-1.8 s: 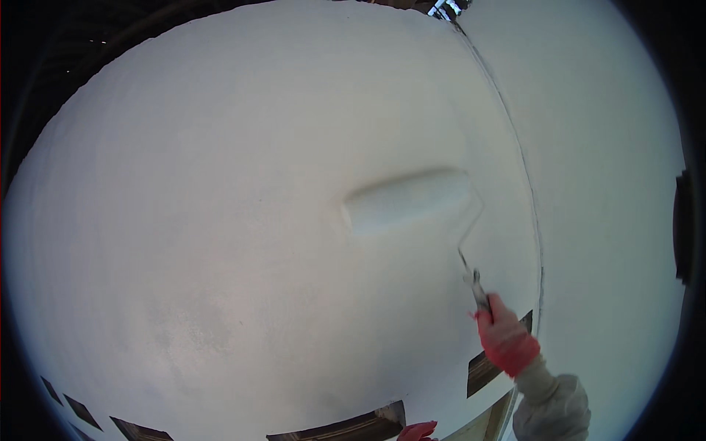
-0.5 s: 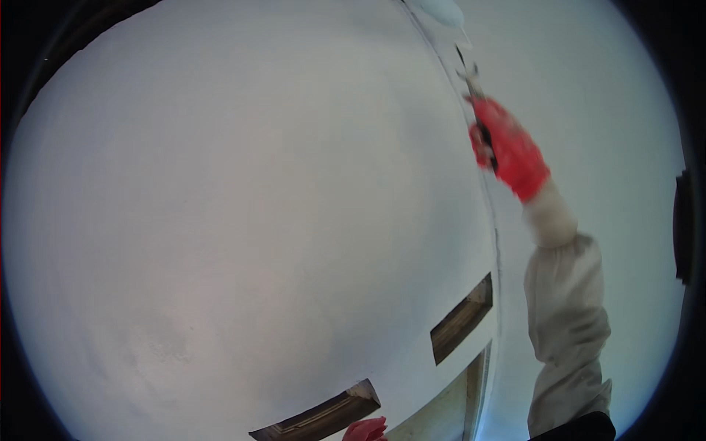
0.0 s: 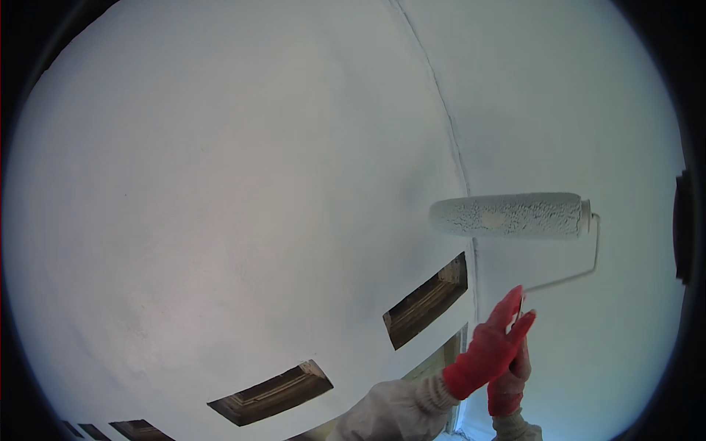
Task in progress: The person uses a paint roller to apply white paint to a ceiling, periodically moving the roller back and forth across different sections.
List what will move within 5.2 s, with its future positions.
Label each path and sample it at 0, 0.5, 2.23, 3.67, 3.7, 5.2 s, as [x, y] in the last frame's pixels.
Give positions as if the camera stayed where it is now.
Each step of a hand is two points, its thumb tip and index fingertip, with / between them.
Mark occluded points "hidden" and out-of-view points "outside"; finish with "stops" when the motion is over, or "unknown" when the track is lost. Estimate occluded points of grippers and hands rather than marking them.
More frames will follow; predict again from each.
white paint roller: [510, 216] [484, 258] [458, 278] outside outside [505, 178]
left hand: [526, 316]/[517, 295] [489, 302]/[507, 324] [467, 309]/[476, 331] [471, 353]/[470, 319] [466, 352]/[465, 317] [584, 293]/[578, 274]
right hand: [500, 350]/[516, 328] [502, 372]/[498, 356] [489, 367]/[490, 344] [446, 7]/[438, 8] outside [600, 327]/[576, 350]

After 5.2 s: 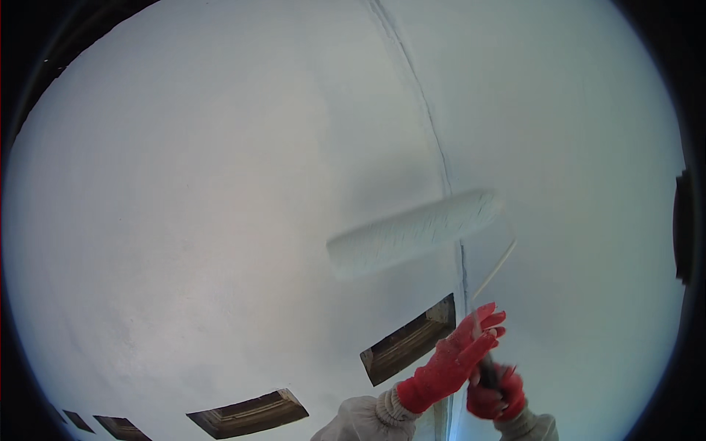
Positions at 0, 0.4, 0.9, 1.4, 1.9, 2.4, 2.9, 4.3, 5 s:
white paint roller: [415, 233] [413, 337] [417, 332] [412, 320] [368, 162] outside outside [400, 370] [379, 316]
left hand: [483, 331]/[488, 313] [458, 368]/[467, 378] [460, 362]/[469, 371] [463, 359]/[468, 354] [413, 408]/[412, 370] [301, 394]/[298, 355] [219, 396]/[213, 361] [436, 421]/[443, 410] [427, 403]/[421, 374]
right hand: [508, 363]/[477, 379] [462, 417]/[457, 416] [470, 406]/[465, 397] [467, 402]/[471, 392] [466, 292]/[474, 288] outside outside outside/[448, 435] [433, 412]/[436, 398]

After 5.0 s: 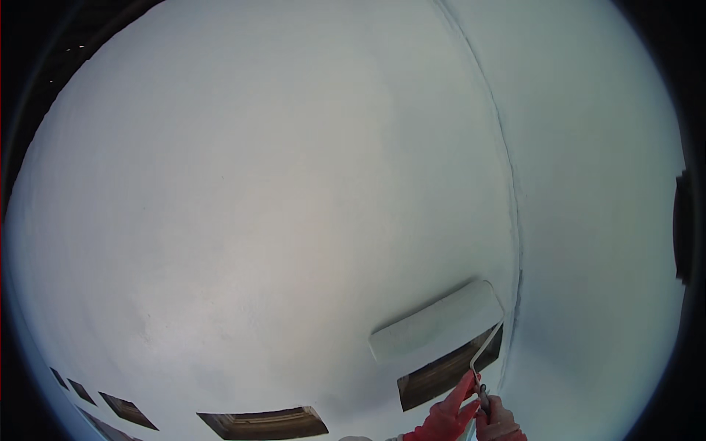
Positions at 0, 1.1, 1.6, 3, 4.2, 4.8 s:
white paint roller: [434, 322] outside outside outside outside [449, 428]
left hand: [475, 401]/[471, 374] [307, 408]/[288, 367] [299, 429]/[281, 392] outside outside outside
right hand: [477, 409]/[479, 397] outside outside outside outside outside

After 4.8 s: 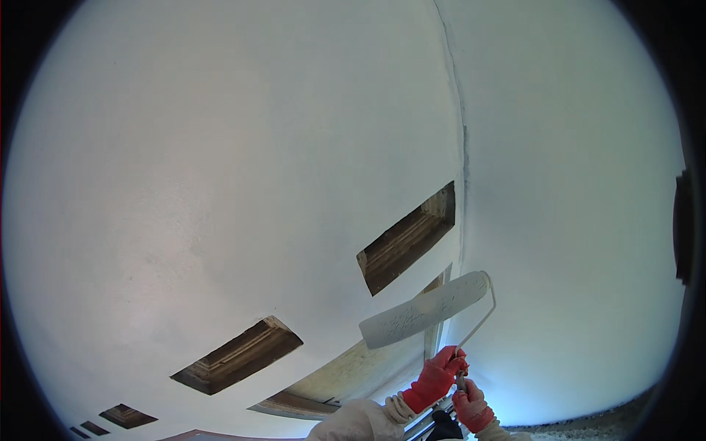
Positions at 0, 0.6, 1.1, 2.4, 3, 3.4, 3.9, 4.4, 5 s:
white paint roller: [424, 311] [455, 254] [495, 221] [431, 202] [428, 194] [422, 116] hidden hidden hidden
left hand: [461, 359]/[462, 356] [492, 314]/[494, 314] [517, 291]/[525, 286] [442, 252]/[459, 251] [444, 242]/[455, 239] [452, 243]/[439, 216] [395, 237]/[380, 191] [304, 244]/[287, 205] [354, 287]/[343, 251]
right hand: [455, 394]/[454, 385] [481, 359]/[477, 358] [496, 342]/[495, 332] [467, 309]/[472, 286] [474, 294]/[471, 272] [481, 237]/[476, 209] outside unknown

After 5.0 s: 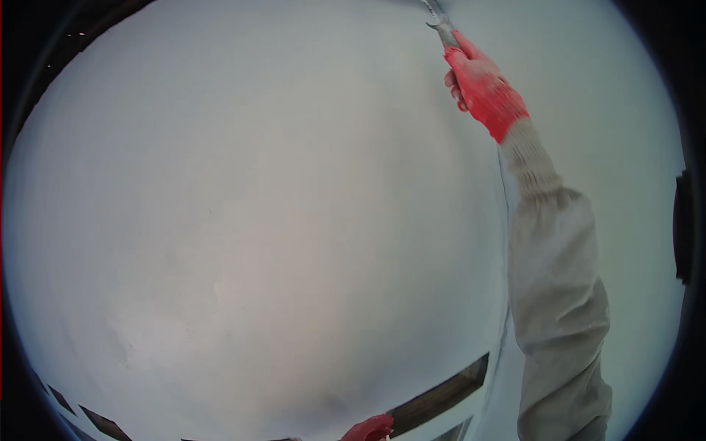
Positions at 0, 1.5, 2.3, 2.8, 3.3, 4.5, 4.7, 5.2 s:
white paint roller: [435, 11] [435, 388] [425, 220] outside outside [422, 407] [430, 403] [420, 380]
left hand: outside/[382, 417] outside/[458, 438] [450, 421]/[445, 389] [414, 415]/[407, 378] [353, 431]/[336, 399] outside outside outside
right hand: [448, 52]/[444, 44] outside [466, 365]/[473, 332] [376, 33]/[378, 28] [343, 2]/[351, 3] outside outside outside

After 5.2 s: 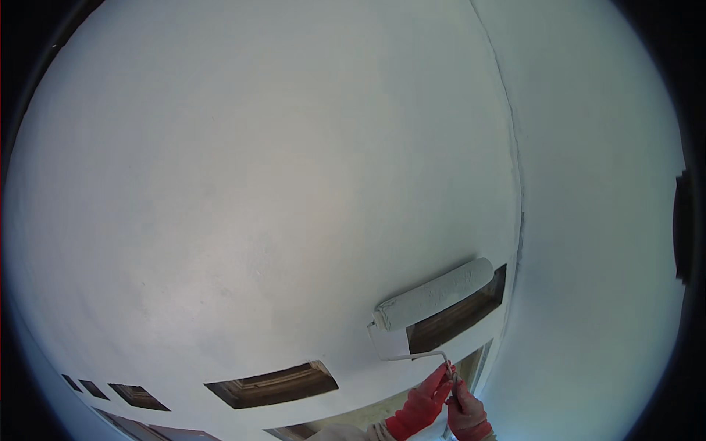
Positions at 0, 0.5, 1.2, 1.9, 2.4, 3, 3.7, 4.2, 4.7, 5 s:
white paint roller: [435, 294] [369, 57] outside outside [547, 10] [423, 350] [404, 331] [383, 230] outside outside
left hand: [449, 385]/[448, 366] [420, 377]/[417, 341] [313, 349]/[295, 309] [344, 395]/[333, 367] [404, 423]/[404, 392] [435, 433]/[436, 409] [418, 403]/[422, 392] [409, 379]/[394, 345] [350, 360]/[335, 324] [307, 349]/[289, 315]
right hand: [455, 399]/[457, 376] [436, 210]/[442, 171] outside outside [525, 234]/[555, 186] outside/[431, 426] [415, 429]/[418, 407] [406, 376]/[412, 341] outside outside

